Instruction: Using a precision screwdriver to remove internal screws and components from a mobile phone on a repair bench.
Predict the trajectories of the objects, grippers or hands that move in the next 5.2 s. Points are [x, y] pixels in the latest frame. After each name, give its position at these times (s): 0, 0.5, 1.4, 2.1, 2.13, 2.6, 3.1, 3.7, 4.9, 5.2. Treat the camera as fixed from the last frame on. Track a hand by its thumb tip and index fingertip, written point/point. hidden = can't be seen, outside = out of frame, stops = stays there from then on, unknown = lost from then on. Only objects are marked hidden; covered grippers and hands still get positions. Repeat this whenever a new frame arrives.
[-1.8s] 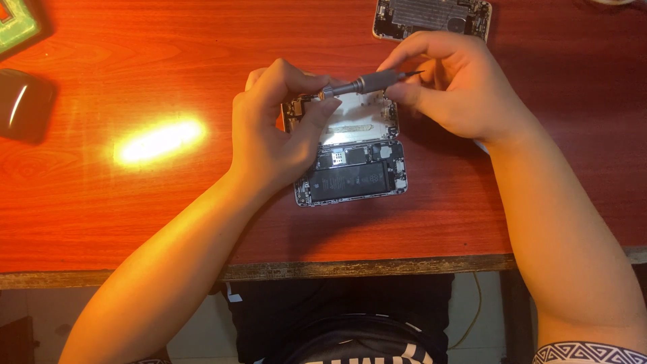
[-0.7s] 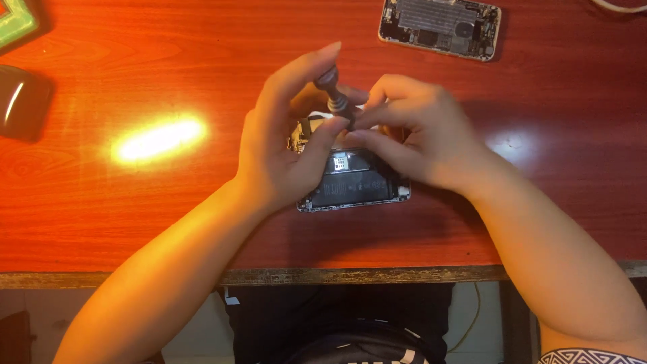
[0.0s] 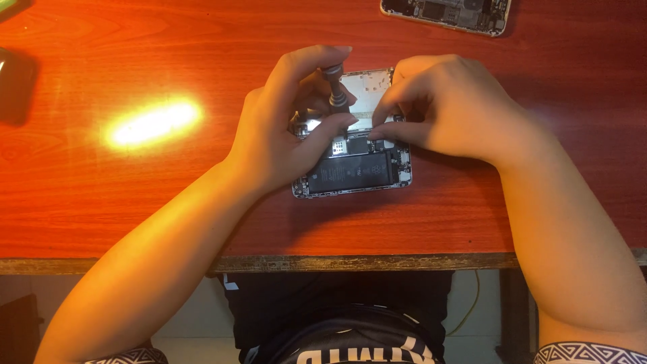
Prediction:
gray precision screwdriver: [339, 100] [343, 106] [351, 116] [342, 101] [342, 101] [355, 96] [370, 104] hidden [360, 101] [358, 100]
left hand: [349, 119]/[340, 57] [359, 140]/[372, 125] [345, 133]/[365, 88] [350, 117]/[335, 55] [350, 117]/[333, 55] [362, 115]/[348, 53] [371, 122]/[373, 67] [353, 136]/[398, 128] [365, 119]/[351, 63] [362, 117]/[344, 60]
right hand: [370, 140]/[379, 131] [373, 133]/[376, 130] [376, 135]/[380, 129] [362, 146]/[356, 131] [361, 145]/[356, 132] [411, 74]/[417, 89] [402, 130]/[398, 133] [393, 136]/[419, 142] [376, 143]/[382, 137] [375, 139]/[382, 130]

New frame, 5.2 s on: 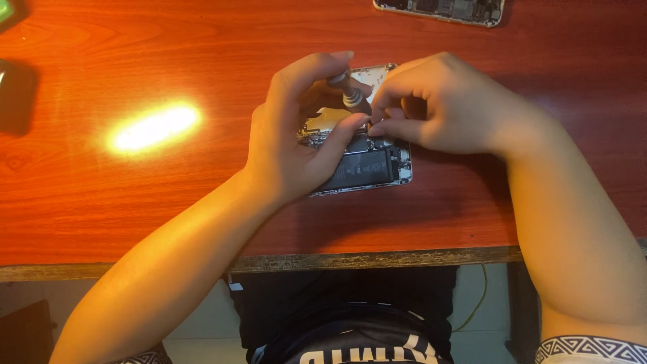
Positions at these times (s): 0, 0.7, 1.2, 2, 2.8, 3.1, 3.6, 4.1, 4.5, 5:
gray precision screwdriver: [353, 98] [357, 101] [376, 119] hidden [360, 94] [361, 95] [349, 85] [375, 82] [373, 79] [387, 80]
left hand: [358, 115]/[337, 58] [362, 118]/[349, 64] [376, 137]/[377, 88] [360, 143]/[411, 122] [367, 113]/[351, 52] [364, 113]/[349, 52] [359, 103]/[336, 41] [378, 103]/[375, 22] [379, 101]/[371, 31] [391, 101]/[381, 39]
right hand: [373, 136]/[380, 127] [388, 122]/[395, 118] [401, 130]/[397, 128] [403, 130]/[436, 136] [392, 144]/[398, 140] [380, 143]/[383, 138] [393, 107]/[391, 109] [436, 104]/[442, 96] [424, 76]/[418, 87] [406, 126]/[412, 116]

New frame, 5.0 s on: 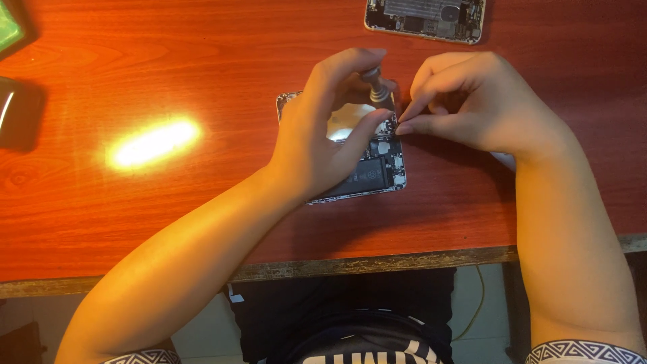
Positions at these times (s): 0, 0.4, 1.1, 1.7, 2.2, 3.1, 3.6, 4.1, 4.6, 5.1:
gray precision screwdriver: [379, 94] [376, 95] [397, 124] [411, 146] [423, 165] [401, 131] [424, 159] [421, 149] [417, 146] [384, 109]
left hand: [383, 113]/[372, 58] [383, 111]/[364, 60] [398, 139]/[405, 93] [395, 148]/[429, 130] [373, 149]/[441, 151] [397, 144]/[413, 100] [402, 145]/[436, 143] [408, 149]/[437, 130] [409, 152]/[433, 126] [388, 124]/[386, 72]
right hand: [398, 136]/[403, 127] [394, 133]/[404, 124] [405, 126]/[410, 126] [409, 139]/[428, 141] [405, 144]/[416, 146] [410, 140]/[417, 140] [414, 148]/[419, 147] [405, 141]/[428, 148] [418, 138]/[431, 148] [403, 149]/[405, 148]

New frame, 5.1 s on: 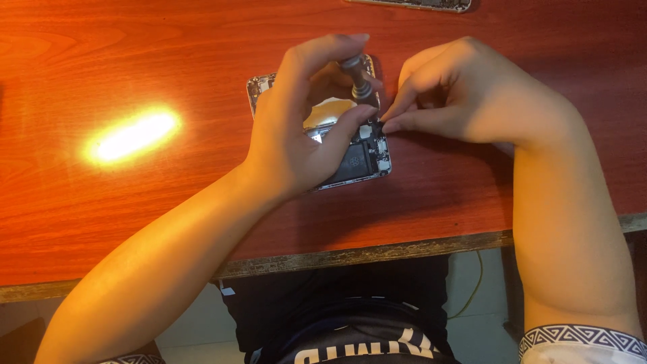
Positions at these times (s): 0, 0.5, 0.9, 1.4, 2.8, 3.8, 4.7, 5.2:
gray precision screwdriver: [362, 89] [351, 82] [351, 84] [366, 101] [389, 126] hidden [380, 120] [344, 76]
left hand: [368, 106]/[360, 46] [361, 99]/[334, 39] [362, 102]/[333, 43] [374, 114]/[368, 58] [386, 142]/[403, 99] [380, 143]/[425, 138] [380, 138]/[390, 89] [357, 98]/[319, 27]
right hand: [388, 132]/[390, 131] [379, 128]/[392, 123] [378, 127]/[388, 121] [392, 97]/[392, 100] [400, 117]/[425, 117] [385, 124]/[410, 127] [388, 121]/[404, 120] [373, 129]/[382, 124]

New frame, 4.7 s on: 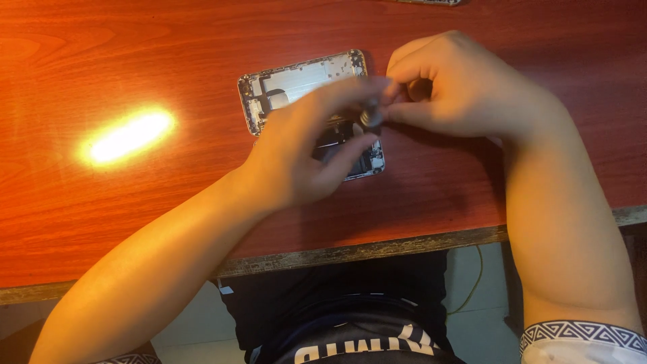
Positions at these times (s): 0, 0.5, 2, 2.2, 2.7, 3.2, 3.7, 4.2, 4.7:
gray precision screwdriver: [371, 115] [332, 72] hidden hidden hidden [366, 146] [358, 126] [369, 131] [398, 151]
left hand: [371, 134]/[380, 84] [347, 94]/[304, 21] [373, 154]/[398, 139] [348, 161]/[405, 163] [353, 148]/[411, 152] [371, 162]/[385, 116] [372, 147]/[361, 86] [379, 152]/[375, 90] [375, 154]/[413, 131]
right hand: [380, 116]/[396, 115] [365, 125]/[374, 120] [383, 124]/[384, 123] [385, 118]/[388, 122] [388, 119]/[389, 125] [387, 125]/[383, 124] [374, 118]/[395, 123] [383, 117]/[399, 121] [386, 121]/[389, 130]

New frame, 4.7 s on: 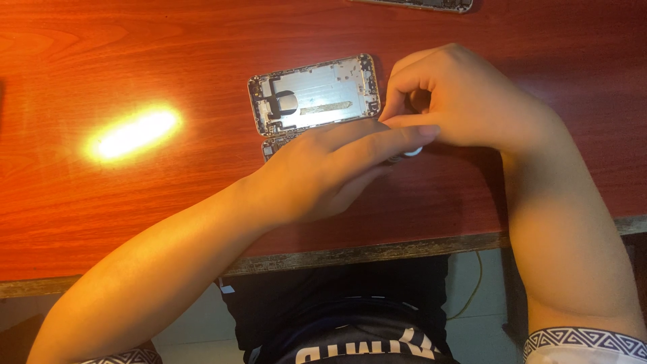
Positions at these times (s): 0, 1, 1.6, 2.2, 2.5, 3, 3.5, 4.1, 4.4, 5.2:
gray precision screwdriver: [405, 154] [376, 121] [385, 134] [388, 143] [390, 148] [349, 88] [344, 84] [336, 82] [374, 126] [389, 149]
left hand: [383, 156]/[422, 134] [374, 145]/[383, 80] [379, 159]/[396, 105] [377, 151]/[424, 160] [385, 160]/[410, 123] [365, 116]/[333, 39] [363, 112]/[320, 35] [359, 106]/[307, 38] [376, 148]/[379, 89] [383, 168]/[404, 127]
right hand: [393, 124]/[396, 133] [388, 121]/[394, 121] [403, 126]/[411, 124] [402, 130]/[401, 135] [400, 128]/[404, 133] [380, 135]/[392, 136] [372, 138]/[381, 134] [373, 128]/[380, 124] [389, 101]/[386, 108] [398, 126]/[398, 130]

